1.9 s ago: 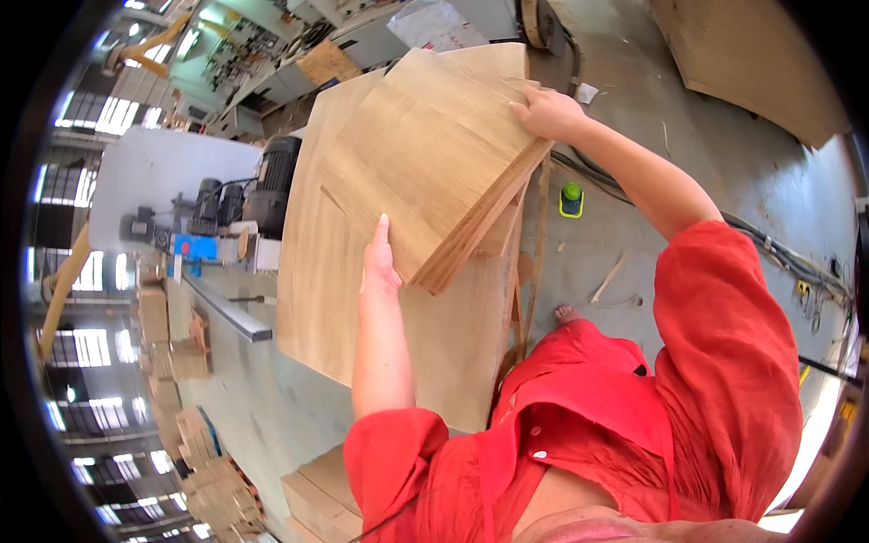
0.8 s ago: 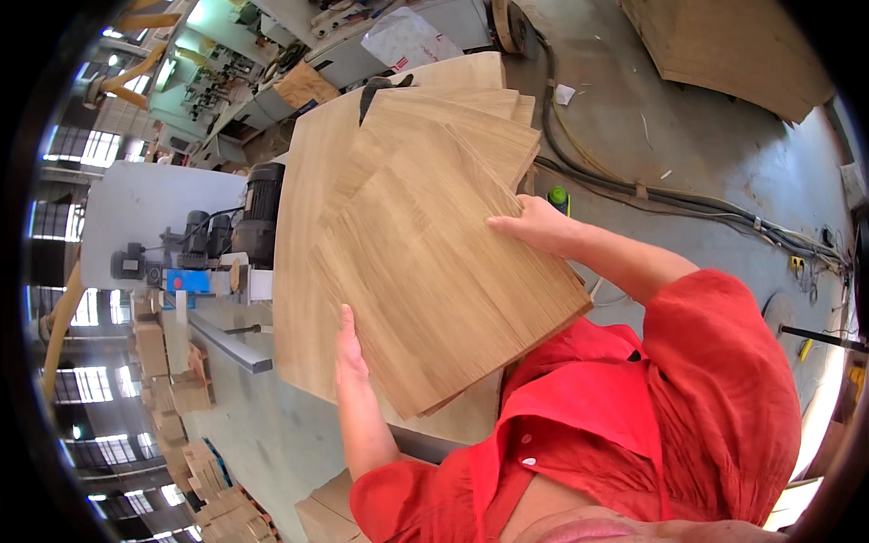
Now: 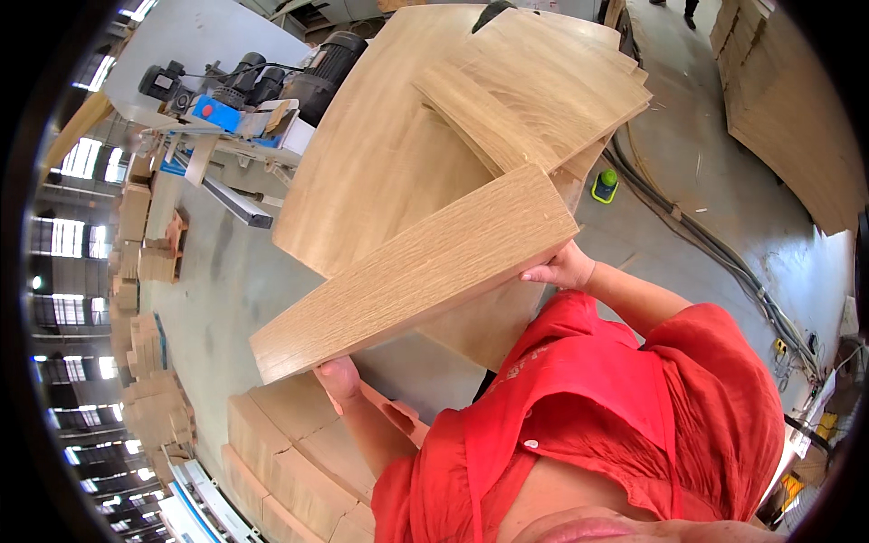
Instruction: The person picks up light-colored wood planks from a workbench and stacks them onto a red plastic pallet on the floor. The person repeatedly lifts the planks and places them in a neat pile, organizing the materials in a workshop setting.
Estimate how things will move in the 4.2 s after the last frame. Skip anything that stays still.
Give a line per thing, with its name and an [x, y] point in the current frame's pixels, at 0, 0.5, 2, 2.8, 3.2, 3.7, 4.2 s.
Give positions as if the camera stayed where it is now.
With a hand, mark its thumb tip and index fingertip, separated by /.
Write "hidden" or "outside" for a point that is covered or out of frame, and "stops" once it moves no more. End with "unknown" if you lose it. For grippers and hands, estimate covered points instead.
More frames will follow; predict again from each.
bundle of light wood panels: [421, 278] [408, 267] [438, 313] [415, 312] [441, 292] [384, 307] [376, 485]
left hand: [323, 372]/[316, 325] [321, 357]/[329, 328] [389, 367]/[412, 366] [416, 394]/[400, 391] [410, 397]/[389, 376] [400, 423]/[381, 406] [410, 529]/[409, 521]
right hand: [524, 286]/[527, 209] [510, 277]/[524, 217] [490, 273]/[497, 244] [482, 242]/[485, 230] [538, 216]/[527, 212] [502, 214]/[503, 220] [378, 429]/[388, 419]

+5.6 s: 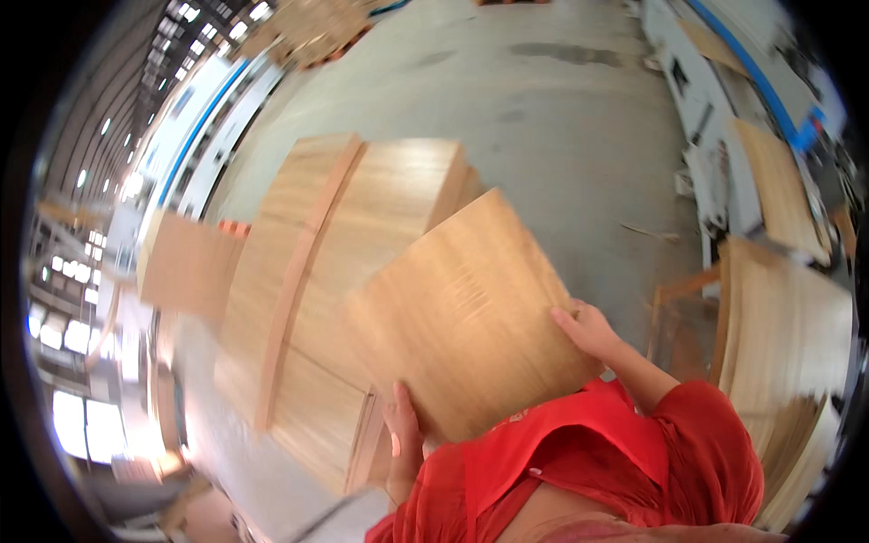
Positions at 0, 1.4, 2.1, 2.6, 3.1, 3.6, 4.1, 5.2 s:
bundle of light wood panels: [468, 315] [337, 180] [320, 167] [307, 162] [305, 161] [314, 148] [302, 165] [320, 167]
left hand: [397, 386]/[409, 388] [369, 216]/[337, 195] [342, 206]/[316, 182] [325, 203]/[299, 182] [322, 194]/[295, 177] [342, 142]/[336, 145] [312, 193]/[287, 173] [325, 191]/[307, 183]
right hand: [555, 317]/[561, 305] [361, 146]/[369, 155] [414, 171]/[413, 159] [411, 172]/[410, 162] [409, 173]/[409, 164] [412, 163]/[411, 160] [407, 171]/[408, 166] [547, 247]/[551, 235]

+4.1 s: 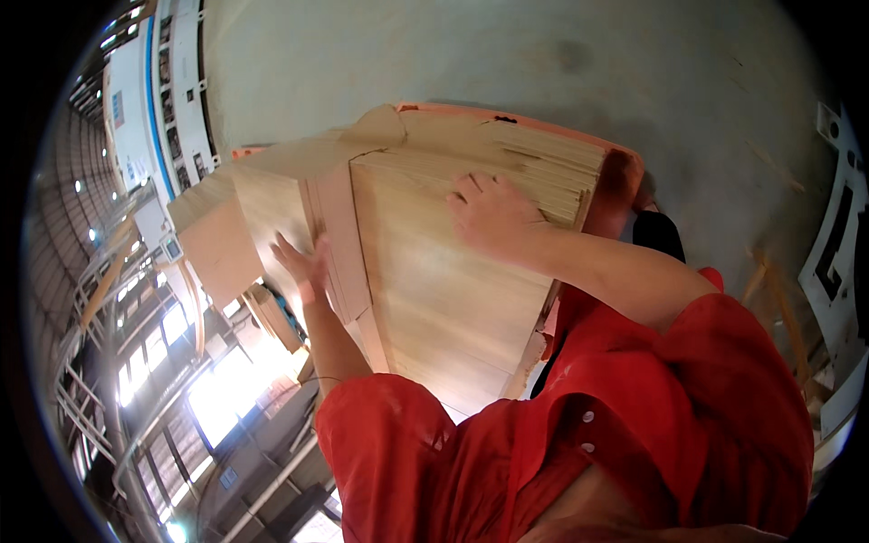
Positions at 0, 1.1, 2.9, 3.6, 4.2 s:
bundle of light wood panels: [285, 217] [303, 182] stops
bundle of light wood panels: hidden hidden [766, 452] [723, 458] [670, 466]
left hand: [327, 240]/[276, 233] [346, 247]/[314, 246] [750, 440]/[758, 416] [714, 452]/[718, 431] [668, 461]/[669, 439]
right hand: [468, 222]/[464, 199] [662, 374]/[674, 363] [760, 479]/[765, 481] [710, 480]/[713, 477] [648, 490]/[650, 477]

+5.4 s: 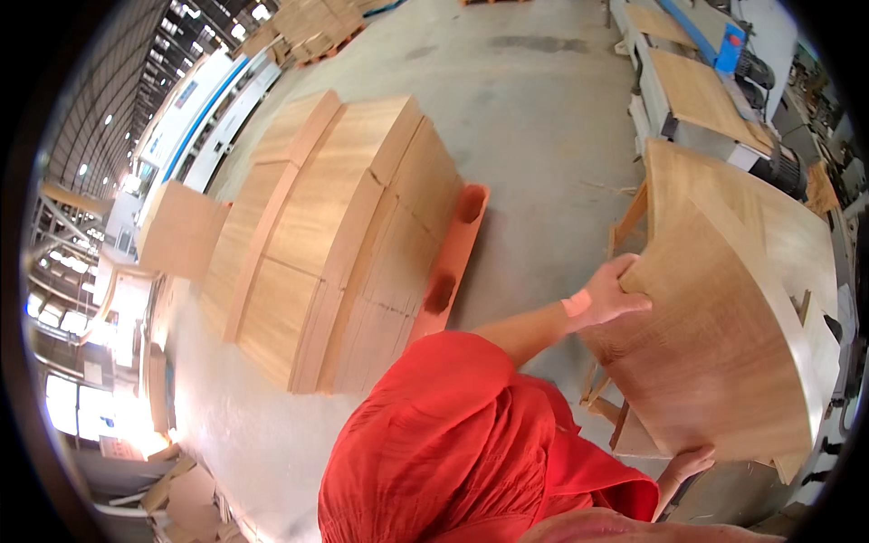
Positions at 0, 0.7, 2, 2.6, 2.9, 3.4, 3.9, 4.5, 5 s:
bundle of light wood panels: [706, 339] [376, 237] [273, 210] [260, 196] stops
bundle of light wood panels: hidden hidden hidden hidden hidden [707, 218] [707, 218] [682, 284] [599, 291]
left hand: [645, 302]/[645, 263] [300, 265]/[322, 269] [285, 245]/[270, 221] [272, 230]/[253, 209] [269, 228]/[250, 210] [264, 219]/[258, 215] [374, 178]/[369, 170] [630, 225]/[617, 234] [551, 232]/[554, 239]
right hand: [713, 443]/[703, 434] [444, 198]/[450, 202] [295, 168]/[305, 179] [337, 174]/[334, 170] [334, 176]/[333, 174] [356, 188]/[358, 183] [707, 262]/[729, 271] [705, 337]/[717, 340] [619, 391]/[622, 401]

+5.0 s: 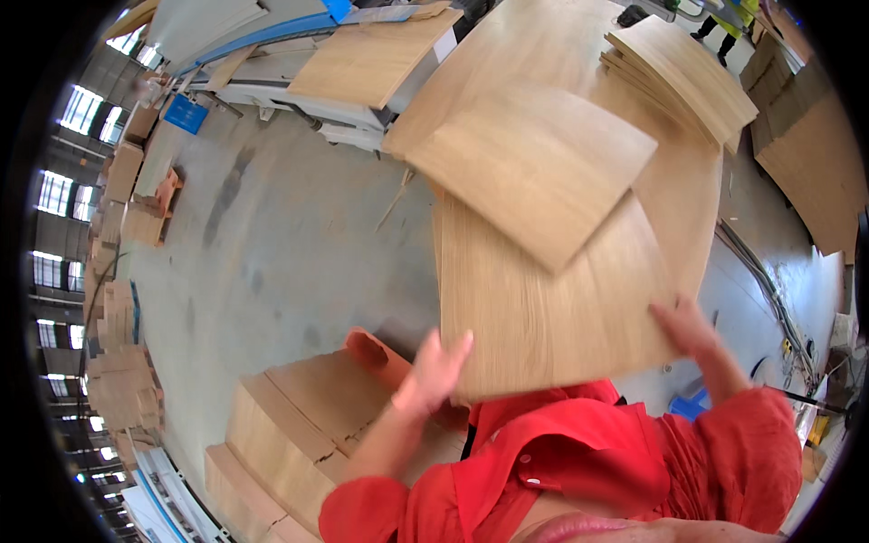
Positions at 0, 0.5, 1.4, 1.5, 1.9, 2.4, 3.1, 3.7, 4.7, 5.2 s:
bundle of light wood panels: [550, 299] [515, 462] outside outside outside outside outside outside outside outside
left hand: [467, 331]/[469, 323] [447, 476]/[462, 467] outside outside outside outside outside outside outside outside
right hand: [651, 302]/[653, 293] [625, 422]/[627, 415] outside outside outside outside outside outside outside outside

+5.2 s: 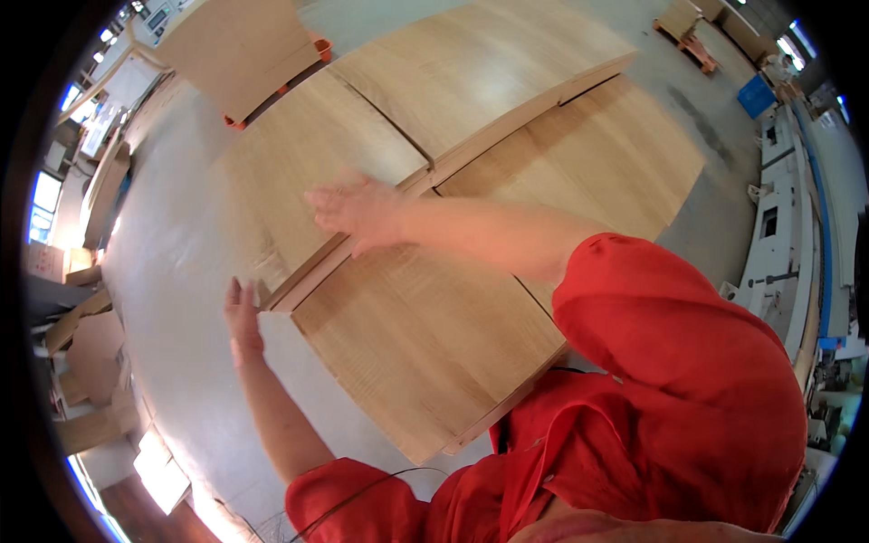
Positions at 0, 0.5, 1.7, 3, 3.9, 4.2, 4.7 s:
bundle of light wood panels: hidden hidden [762, 460] [724, 494] outside outside outside
left hand: [246, 274]/[241, 267] [261, 243]/[251, 243] [663, 435]/[666, 416] [694, 466]/[688, 445] [662, 507]/[654, 486] [666, 525]/[667, 504] [737, 513]/[749, 489]
right hand: [359, 247]/[328, 214] [456, 169]/[433, 126] [695, 469]/[705, 461] [665, 529]/[664, 539] outside outside outside

